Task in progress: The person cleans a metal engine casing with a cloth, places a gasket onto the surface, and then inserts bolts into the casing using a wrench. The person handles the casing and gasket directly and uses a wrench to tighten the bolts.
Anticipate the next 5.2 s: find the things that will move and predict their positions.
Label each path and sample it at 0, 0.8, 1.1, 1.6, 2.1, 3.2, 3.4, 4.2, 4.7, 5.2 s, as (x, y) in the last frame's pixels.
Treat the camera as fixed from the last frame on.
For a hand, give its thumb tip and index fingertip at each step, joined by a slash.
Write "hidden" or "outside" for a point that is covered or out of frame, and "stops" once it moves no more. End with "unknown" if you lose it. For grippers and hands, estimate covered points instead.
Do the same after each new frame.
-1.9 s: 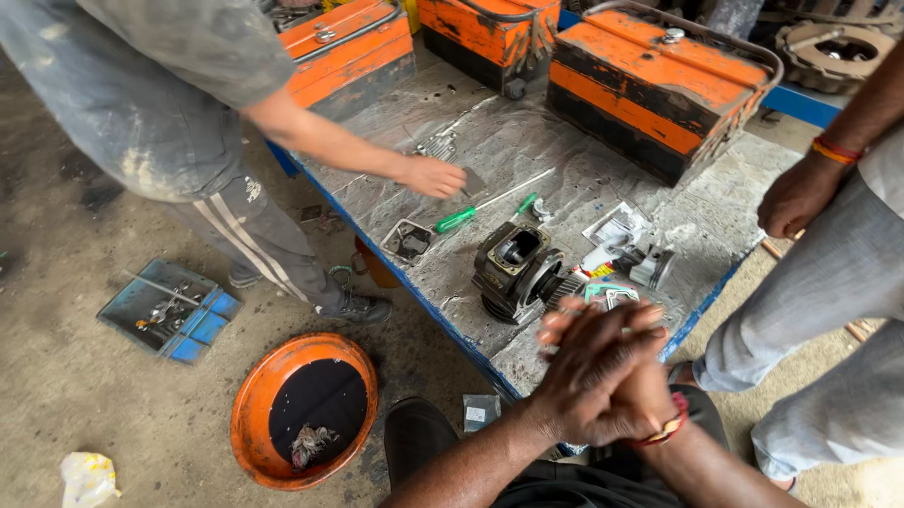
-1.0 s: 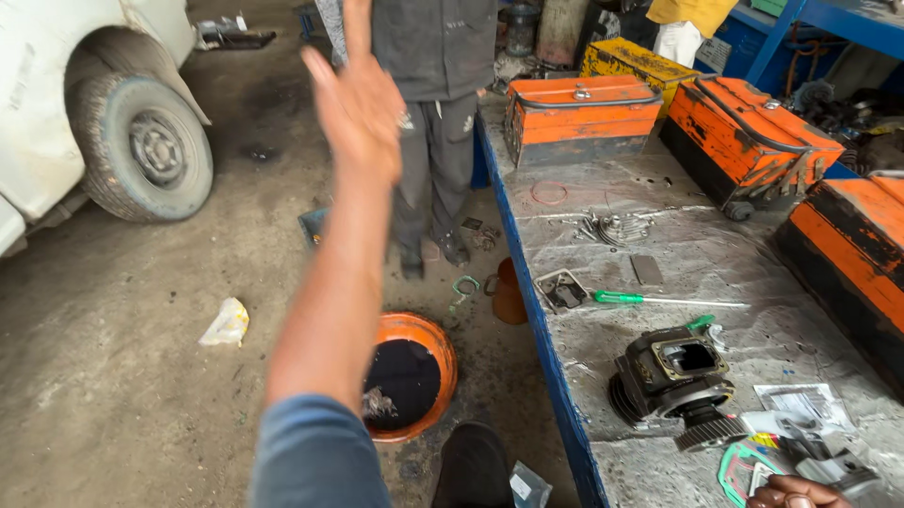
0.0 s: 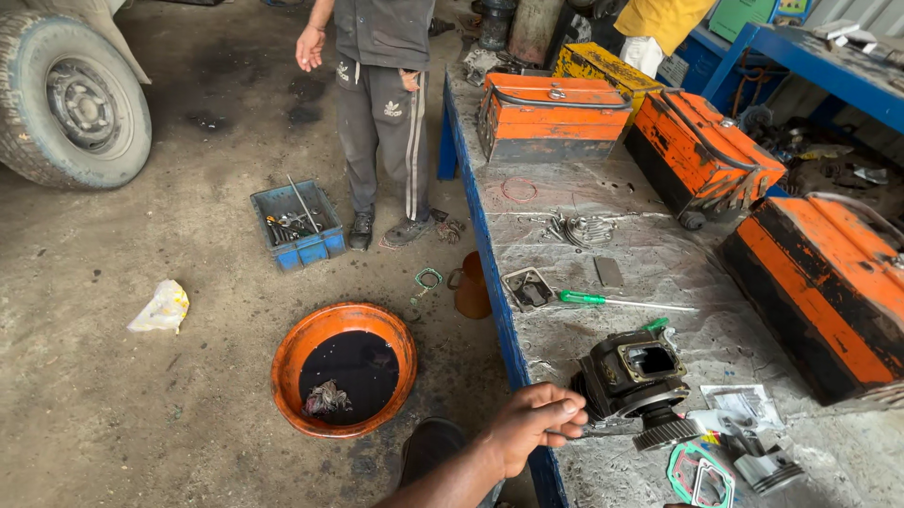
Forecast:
left hand: (569, 402)/(578, 406) (549, 422)/(556, 428) (551, 424)/(557, 430) (554, 437)/(560, 442) (543, 415)/(531, 447) outside outside/(435, 485) outside outside (567, 505)/(584, 460)
right hand: (716, 489)/(707, 479) (641, 494)/(642, 481) outside/(647, 493) outside/(638, 507) outside outside (571, 499)/(564, 482) outside outside outside

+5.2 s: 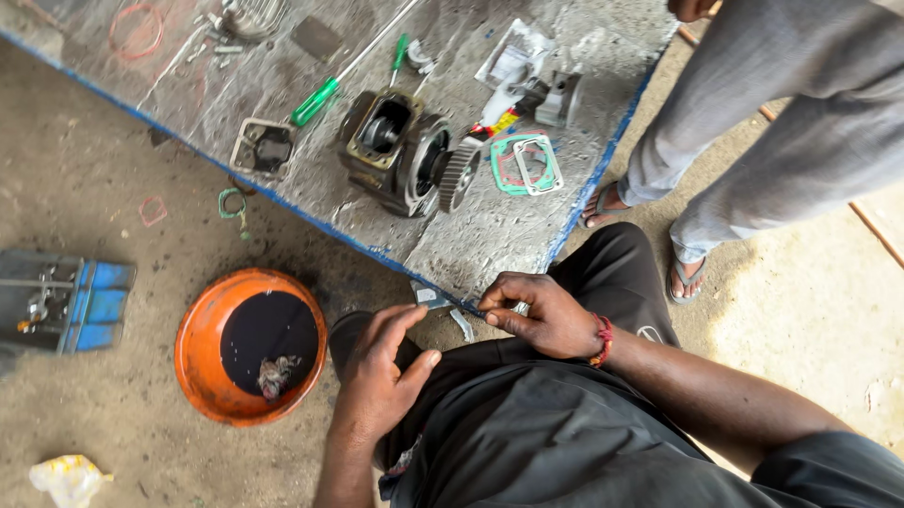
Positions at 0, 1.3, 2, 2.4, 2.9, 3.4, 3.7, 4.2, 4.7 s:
left hand: (436, 354)/(422, 306) (401, 346)/(431, 300) (393, 353)/(419, 312) (382, 351)/(406, 323) (393, 342)/(405, 323) (388, 174)/(380, 141) (400, 167)/(391, 152) (402, 170)/(388, 156) (365, 146)/(370, 104)
right hand: (488, 321)/(486, 312) (431, 417)/(386, 364) (498, 195)/(495, 200) (467, 169)/(483, 150) (452, 243)/(480, 150) (457, 241)/(474, 154) (459, 239)/(467, 156) stops

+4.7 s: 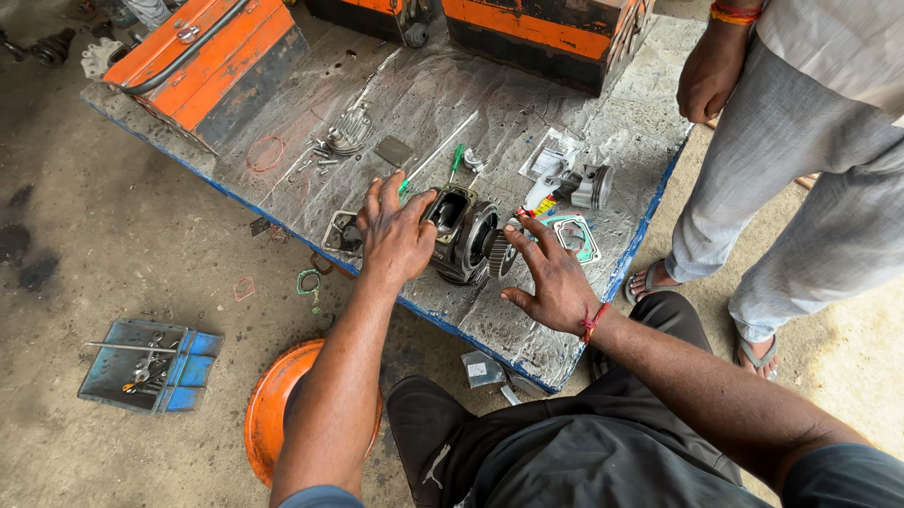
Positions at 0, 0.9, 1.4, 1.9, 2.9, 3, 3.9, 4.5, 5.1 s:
left hand: (424, 226)/(429, 195) (402, 261)/(417, 227) (406, 254)/(411, 229) (433, 237)/(413, 231) (453, 246)/(442, 239) (454, 247)/(442, 239) (452, 246)/(444, 245) (446, 247)/(444, 247) (426, 246)/(422, 239)

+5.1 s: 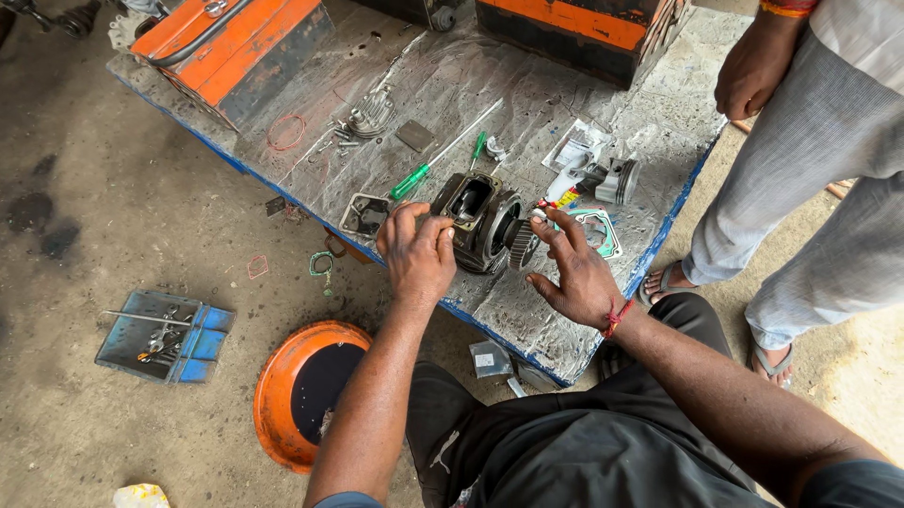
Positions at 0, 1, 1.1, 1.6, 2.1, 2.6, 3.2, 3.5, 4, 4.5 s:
left hand: (451, 232)/(448, 225) (472, 258)/(449, 224) (467, 255)/(445, 219) (468, 244)/(460, 196) (463, 246)/(454, 209) (461, 245)/(452, 208) (460, 244)/(451, 211) (460, 244)/(452, 210) (460, 244)/(451, 209) (449, 253)/(461, 193)
right hand: (531, 281)/(535, 222) (537, 268)/(552, 220) (531, 277)/(550, 204) (514, 277)/(526, 209) (507, 283)/(526, 212) (521, 244)/(542, 204) (517, 251)/(534, 204) (507, 271)/(529, 203) (519, 258)/(538, 206) (512, 259)/(536, 205)

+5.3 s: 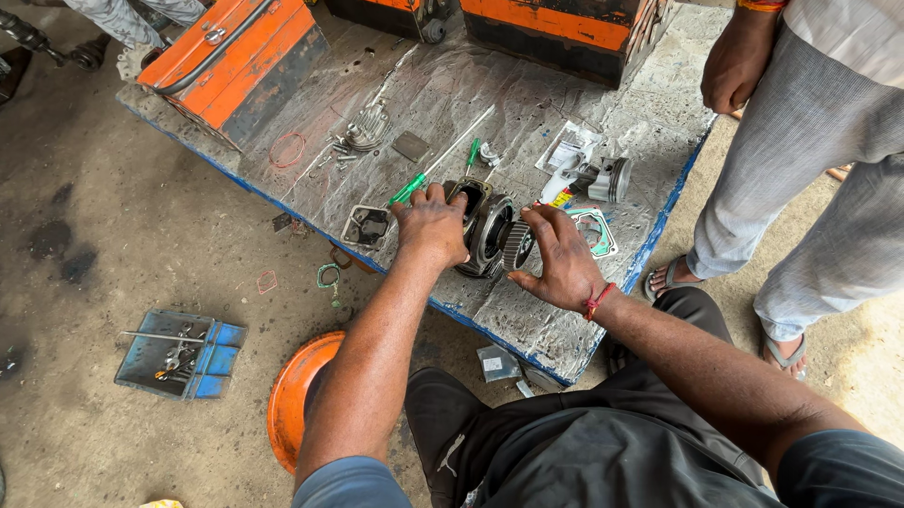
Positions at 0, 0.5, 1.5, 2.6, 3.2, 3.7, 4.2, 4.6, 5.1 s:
right hand: (511, 278)/(525, 208) (515, 250)/(532, 210) (514, 257)/(538, 204) (510, 270)/(542, 205) (508, 275)/(536, 201) (509, 272)/(536, 201) (515, 248)/(536, 211) (509, 266)/(536, 202) (523, 238)/(533, 221)

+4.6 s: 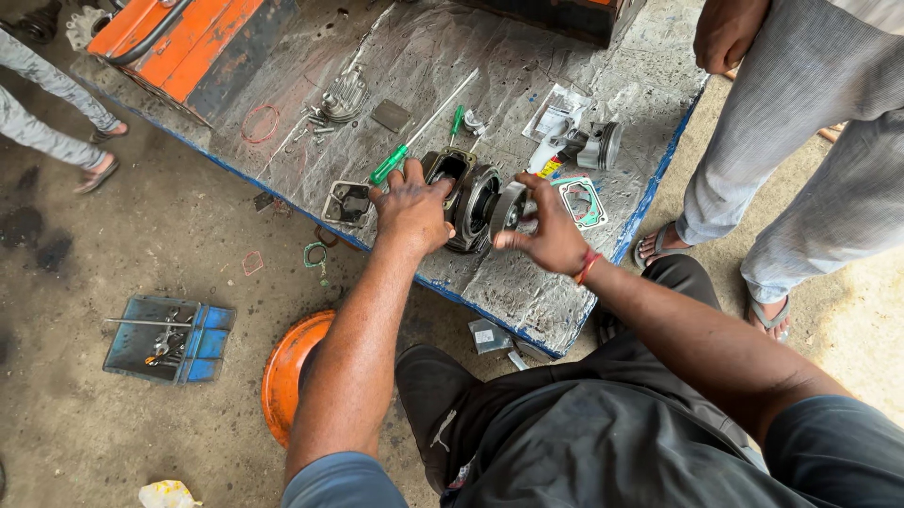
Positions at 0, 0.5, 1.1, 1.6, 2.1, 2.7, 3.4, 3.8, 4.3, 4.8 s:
left hand: (449, 235)/(447, 186) (450, 235)/(450, 170) (449, 247)/(443, 190) (452, 249)/(449, 187) (447, 241)/(456, 190) (451, 248)/(464, 174) (447, 246)/(456, 183) (444, 248)/(454, 173) (440, 254)/(439, 184) (429, 236)/(382, 181)
right hand: (495, 240)/(523, 170) (510, 209)/(521, 190) (503, 220)/(521, 182) (528, 200)/(507, 220) (504, 257)/(505, 189) (504, 265)/(513, 196) (499, 258)/(515, 184) (504, 245)/(524, 181) (509, 207)/(512, 198) (516, 238)/(527, 189)

